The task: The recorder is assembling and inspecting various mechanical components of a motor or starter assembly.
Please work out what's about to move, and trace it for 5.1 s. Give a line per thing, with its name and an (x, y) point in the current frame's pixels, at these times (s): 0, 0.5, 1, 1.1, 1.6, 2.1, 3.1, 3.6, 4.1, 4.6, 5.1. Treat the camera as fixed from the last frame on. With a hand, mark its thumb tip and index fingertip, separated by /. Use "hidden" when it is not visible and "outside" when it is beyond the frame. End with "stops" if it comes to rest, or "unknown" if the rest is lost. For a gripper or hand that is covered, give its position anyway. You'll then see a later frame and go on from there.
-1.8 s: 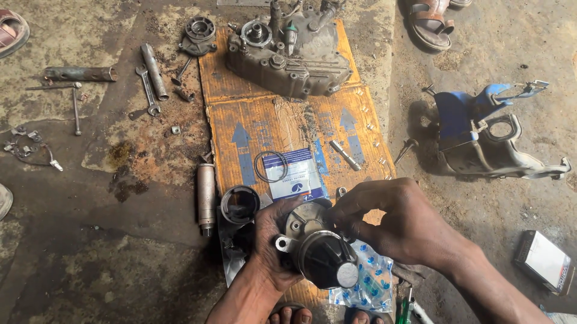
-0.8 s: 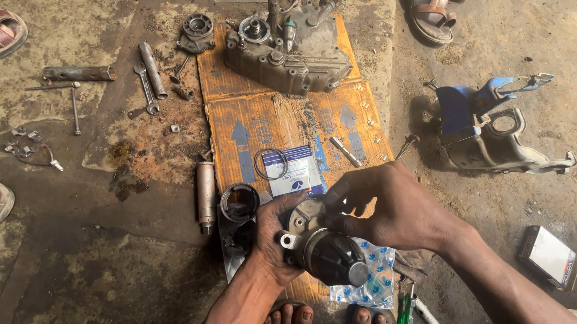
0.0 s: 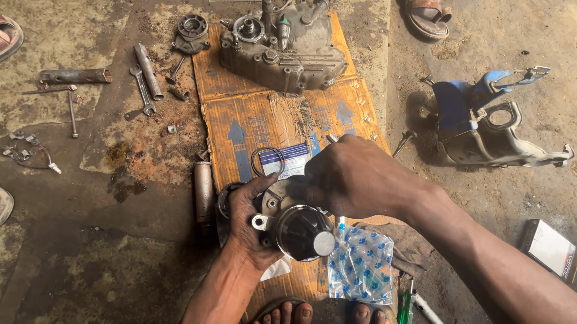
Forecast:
starter motor drive housing: (293, 222) (285, 220) (280, 219) (269, 216) (289, 206) (328, 218) (303, 198) (299, 190) (297, 187) (293, 189) (274, 183)
left hand: (269, 172)/(299, 178) (261, 172)/(286, 180) (252, 170)/(282, 177) (242, 170)/(277, 171) (253, 167)/(284, 168) (298, 167)/(313, 177) (295, 169)/(307, 175) (288, 164)/(303, 170) (288, 161)/(300, 170) (283, 164)/(298, 169) (236, 145)/(268, 147)
right hand: (301, 194)/(325, 201) (288, 191)/(308, 191) (303, 170)/(313, 181) (327, 168)/(325, 174) (323, 243)/(319, 229) (334, 196)/(315, 192) (319, 208)/(310, 194) (308, 193)/(319, 186) (307, 192)/(322, 176) (298, 194)/(315, 168) (333, 222)/(334, 209)

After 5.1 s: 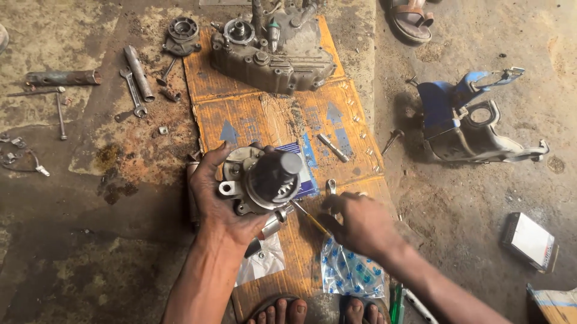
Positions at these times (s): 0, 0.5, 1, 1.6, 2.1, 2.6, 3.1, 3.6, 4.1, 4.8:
starter motor drive housing: (261, 180) (265, 188) (258, 189) (242, 195) (245, 206) (253, 192) (249, 184) (243, 173) (240, 178) (228, 172)
clear plastic bag with blue print: (352, 270) (352, 270) (352, 270) (352, 270) (352, 270) (352, 270) (352, 270) (352, 270) (352, 270) (385, 217)
small steel bolt: hidden hidden (314, 201) (292, 196) (296, 209) (302, 193) (302, 188) (297, 175) (291, 181) hidden
left hand: (223, 143)/(255, 144) (232, 159)/(277, 153) (229, 159)/(264, 157) (227, 174)/(259, 162) (214, 193)/(257, 168) (218, 173)/(265, 158) (224, 163)/(266, 152) (212, 153)/(256, 139) (197, 156)/(258, 143) (187, 159)/(219, 142)
right hand: (322, 219)/(323, 206) (308, 202)/(312, 201) (329, 209)/(319, 200) (301, 204)/(295, 197) (306, 190)/(295, 226) (312, 183)/(301, 207) (306, 165)/(302, 202) (303, 164)/(294, 189) (315, 158)/(296, 201) (328, 248)/(310, 218)

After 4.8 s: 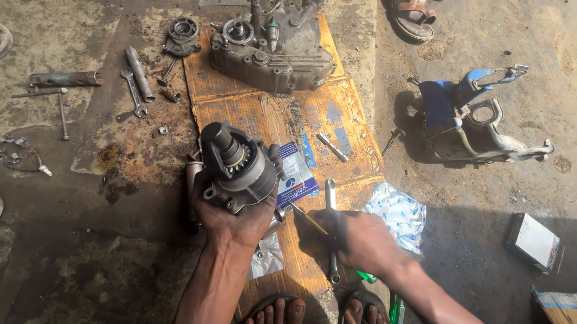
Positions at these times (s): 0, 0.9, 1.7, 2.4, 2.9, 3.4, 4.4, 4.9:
starter motor drive housing: (240, 169) (214, 168) (224, 179) (292, 165) (291, 166) (298, 170) (294, 160) (281, 150)
clear plastic bag with blue print: (396, 216) (446, 220) stops
dirty brown rag: hidden (394, 239) (413, 242) stops
small steel bolt: hidden hidden hidden (305, 213) (299, 214) (301, 220) (301, 208) (295, 197)
left hand: (199, 156)/(231, 139) (185, 162)/(214, 143) (193, 164)/(224, 149) (262, 170)/(257, 188) (262, 175)/(269, 192) (264, 176)/(281, 183) (260, 173)/(270, 189) (256, 164)/(284, 180)
right hand: (338, 247)/(319, 216) (395, 254)/(381, 227) (355, 235)/(346, 204) (314, 226)/(309, 218) (313, 227)/(304, 223) (302, 230)/(304, 220) (311, 204)/(304, 225) (308, 188)/(288, 213)

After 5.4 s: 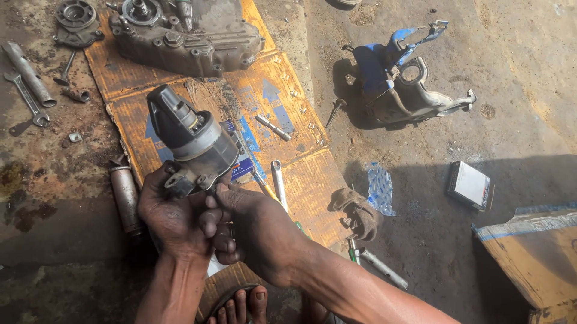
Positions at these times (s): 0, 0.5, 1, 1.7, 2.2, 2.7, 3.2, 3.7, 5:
starter motor drive housing: (194, 142) (206, 145) (206, 140) (191, 154) (177, 184) (161, 189) (154, 190) (168, 190) (179, 180)
small steel socket tool: (272, 128) (272, 128) (272, 128) (272, 128) (272, 128) (263, 123) (359, 133) (328, 210) (253, 175)
small steel bolt: hidden hidden hidden hidden (218, 163) (202, 153) (194, 155) (210, 155) hidden
small steel bolt: (213, 191) (221, 197) (223, 194) (230, 190) (220, 195) (210, 200) (191, 201) (213, 200) (222, 179)
left hand: (162, 167)/(185, 180) (171, 168)/(186, 185) (165, 162)/(182, 177) (159, 181)/(183, 185) (178, 211)/(214, 179) (160, 188)/(208, 164) (151, 191)/(198, 168) (170, 186)/(210, 172) (198, 170)/(215, 175)
right hand: (224, 184)/(211, 208) (232, 191)/(223, 212) (231, 185)/(228, 210) (241, 176)/(228, 205) (223, 166)/(241, 222) (272, 131)/(267, 113) (357, 140)/(353, 116) (324, 169)/(312, 173) (281, 183)/(264, 177)

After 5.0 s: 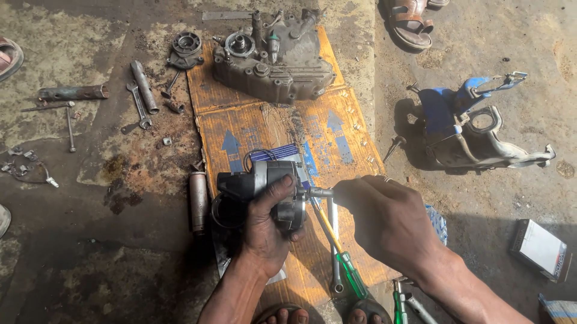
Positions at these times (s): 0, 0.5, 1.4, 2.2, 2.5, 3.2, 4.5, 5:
starter motor drive housing: (268, 187) (271, 191) (270, 192) (267, 192) (269, 195) (267, 196) (266, 198) (269, 200)
small steel socket tool: (323, 193) (319, 203) (316, 204) (323, 202) (318, 211) (323, 207) (315, 209) (317, 215)
small steel bolt: (303, 192) (309, 202) (306, 203) (305, 201) (306, 209) (302, 205) (302, 206) (306, 214)
left hand: (287, 180)/(295, 188) (296, 191)/(299, 196) (293, 193)/(298, 199) (290, 194)/(295, 194) (296, 196)/(301, 200) (291, 195)/(297, 198) (289, 197)/(297, 201) (292, 204)/(301, 208)
right hand: (355, 203)/(340, 196) (333, 195)/(330, 197) (320, 203)/(325, 216) (324, 201)/(325, 205) (323, 201)/(326, 204) (315, 220)/(322, 208) (312, 214)/(316, 206) (317, 228)/(324, 228)

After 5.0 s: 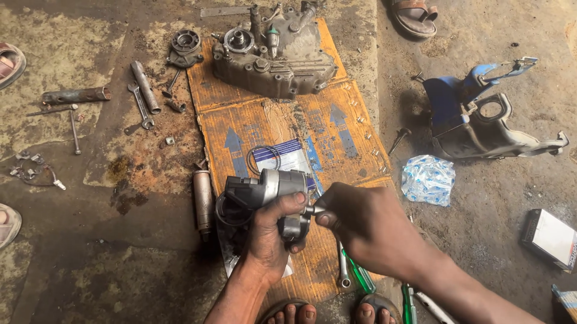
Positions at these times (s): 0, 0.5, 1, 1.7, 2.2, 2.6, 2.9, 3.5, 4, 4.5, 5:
starter motor drive housing: (270, 196) (272, 197) (273, 191) (269, 197) (273, 200) (275, 200) (275, 200) (275, 202) (285, 189) (301, 175) (303, 182)
small steel socket tool: (317, 211) (317, 213) (315, 211) (337, 179) (329, 181) (330, 183) (324, 182) (326, 181) (330, 175) (350, 164) (356, 170)
small steel bolt: hidden hidden (307, 169) (310, 175) (313, 180) (315, 180) (315, 178) (316, 179) (321, 172) (338, 158) (343, 162)
small steel bolt: (307, 210) (310, 212) (307, 210) (304, 223) (307, 220) (310, 226) (313, 227) (311, 227) (318, 210) (335, 194) (339, 199)
left hand: (293, 200)/(302, 204) (301, 201)/(308, 197) (300, 201)/(305, 206) (288, 211)/(297, 208) (291, 205)/(306, 209) (295, 211)/(314, 207) (300, 213)/(306, 217) (297, 213)/(307, 215) (304, 197)/(311, 204) (322, 181)/(331, 183) (329, 183)/(333, 191)
right hand: (318, 223)/(326, 223) (329, 220)/(328, 215) (320, 212)/(325, 227) (338, 174)/(334, 177) (324, 187)/(322, 179) (324, 196)/(330, 185) (332, 168)/(323, 178) (321, 191)/(321, 178) (328, 181)/(331, 178) (342, 176)/(345, 160) (346, 177)/(347, 161)

